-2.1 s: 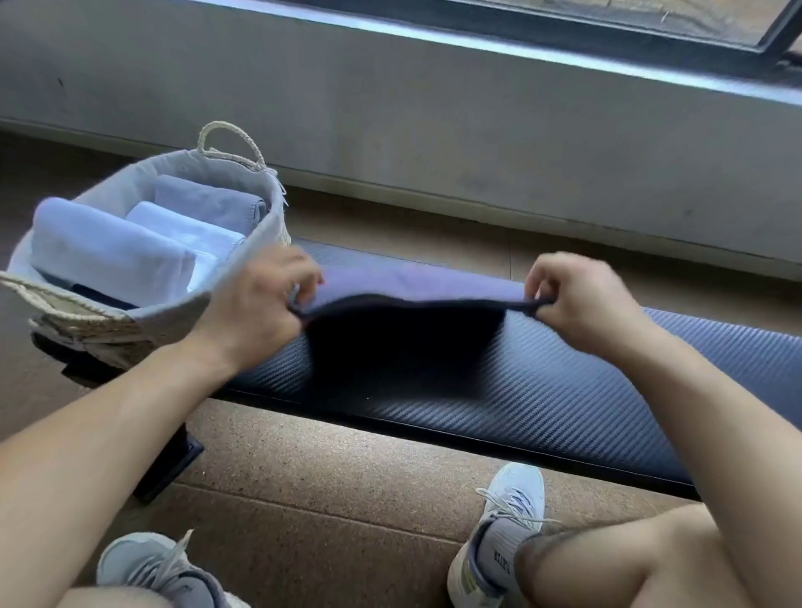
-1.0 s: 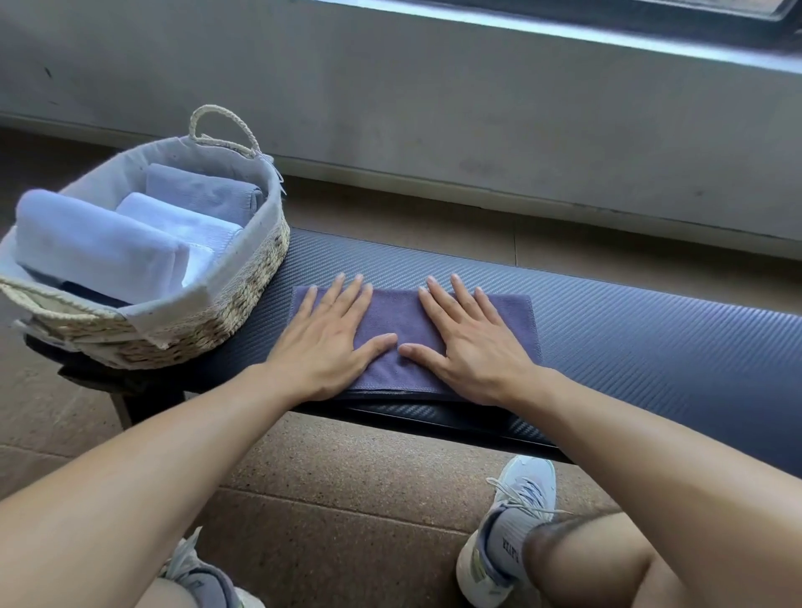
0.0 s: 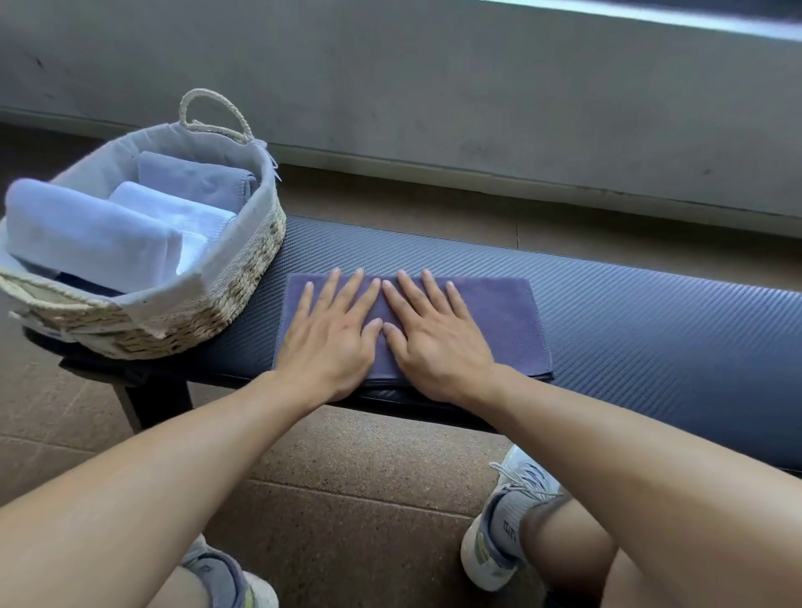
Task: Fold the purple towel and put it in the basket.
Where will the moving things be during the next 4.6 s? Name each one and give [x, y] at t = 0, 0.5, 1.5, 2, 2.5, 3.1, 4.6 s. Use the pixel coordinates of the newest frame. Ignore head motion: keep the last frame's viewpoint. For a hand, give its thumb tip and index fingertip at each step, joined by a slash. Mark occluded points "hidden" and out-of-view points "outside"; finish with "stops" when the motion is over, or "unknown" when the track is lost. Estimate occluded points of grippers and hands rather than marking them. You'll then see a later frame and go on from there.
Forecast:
purple towel: [411, 327] [411, 329] [423, 321] [477, 311] [424, 319] [402, 321] [398, 324]
left hand: [377, 314]/[373, 271] [361, 313]/[322, 264] [455, 325]/[437, 271] [445, 325]/[431, 274] [341, 266]/[347, 270] [339, 262]/[338, 272] [393, 319]/[372, 267]
right hand: [387, 322]/[388, 276] [472, 316]/[487, 272] [487, 297]/[494, 301] [558, 270]/[555, 257] [420, 263]/[426, 243] [346, 316]/[355, 293] [392, 297]/[395, 258]

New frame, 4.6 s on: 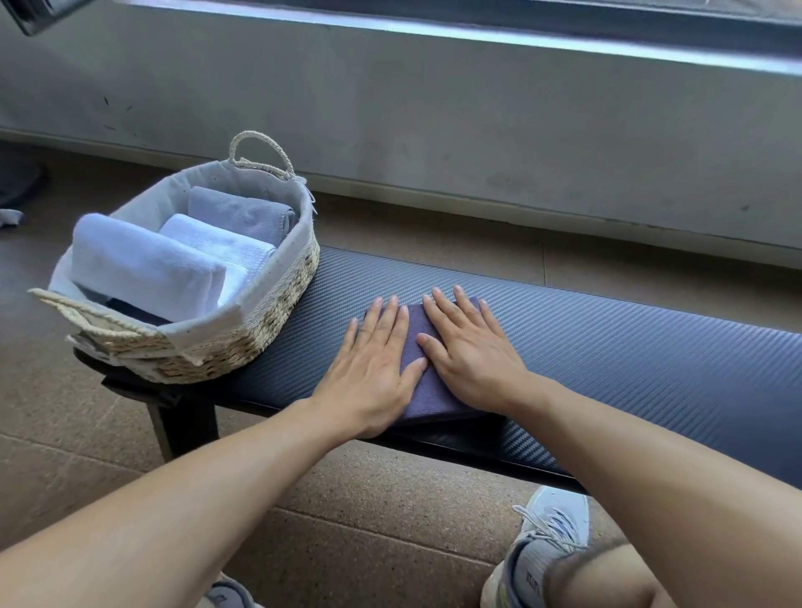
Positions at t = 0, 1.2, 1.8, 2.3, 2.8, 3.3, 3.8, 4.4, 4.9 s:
purple towel: [426, 360] [467, 363] [447, 376] [462, 340] [452, 327] [444, 372] [447, 353] [443, 348] [426, 312]
left hand: [421, 355]/[402, 301] [421, 330]/[413, 294] [400, 337]/[400, 304] [441, 374]/[424, 364] [437, 347]/[433, 330] [438, 354]/[418, 317] [435, 348]/[422, 339] [409, 294]/[421, 340] [414, 298]/[391, 300]
right hand: [421, 332]/[425, 293] [469, 355]/[454, 296] [453, 398]/[479, 366] [490, 342]/[485, 313] [471, 328]/[457, 323] [462, 382]/[462, 304] [452, 321]/[457, 311] [455, 324]/[445, 341] [443, 301]/[438, 300]

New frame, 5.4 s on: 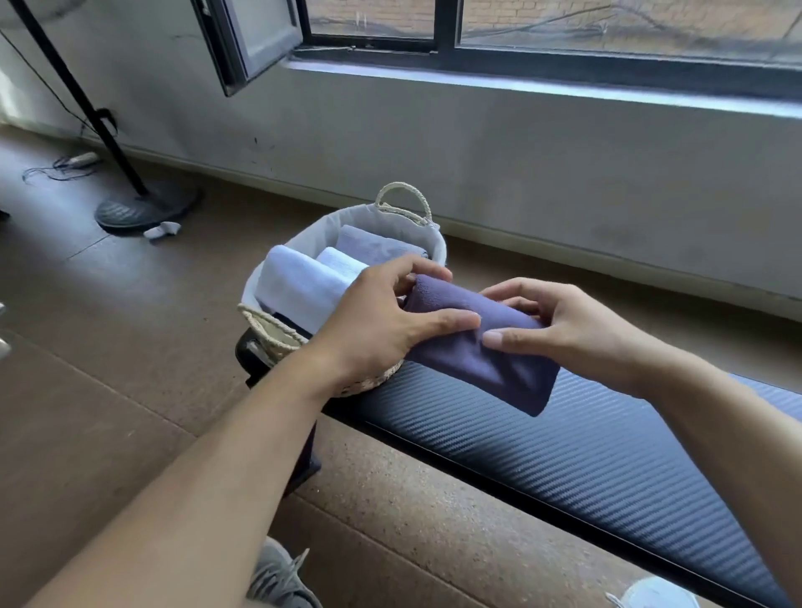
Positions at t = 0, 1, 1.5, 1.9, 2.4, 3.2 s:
purple towel: [480, 343] [352, 255] [355, 264] [361, 260] [353, 252] [353, 252]
left hand: [477, 317]/[454, 280] [339, 303]/[287, 269] [364, 311]/[314, 289] [355, 298]/[309, 267] [292, 300]/[298, 276] [318, 281]/[284, 260]
right hand: [490, 340]/[478, 308] [351, 241]/[336, 227] [344, 277]/[334, 247] [359, 227]/[361, 252] [332, 298]/[349, 286] [328, 292]/[345, 289]

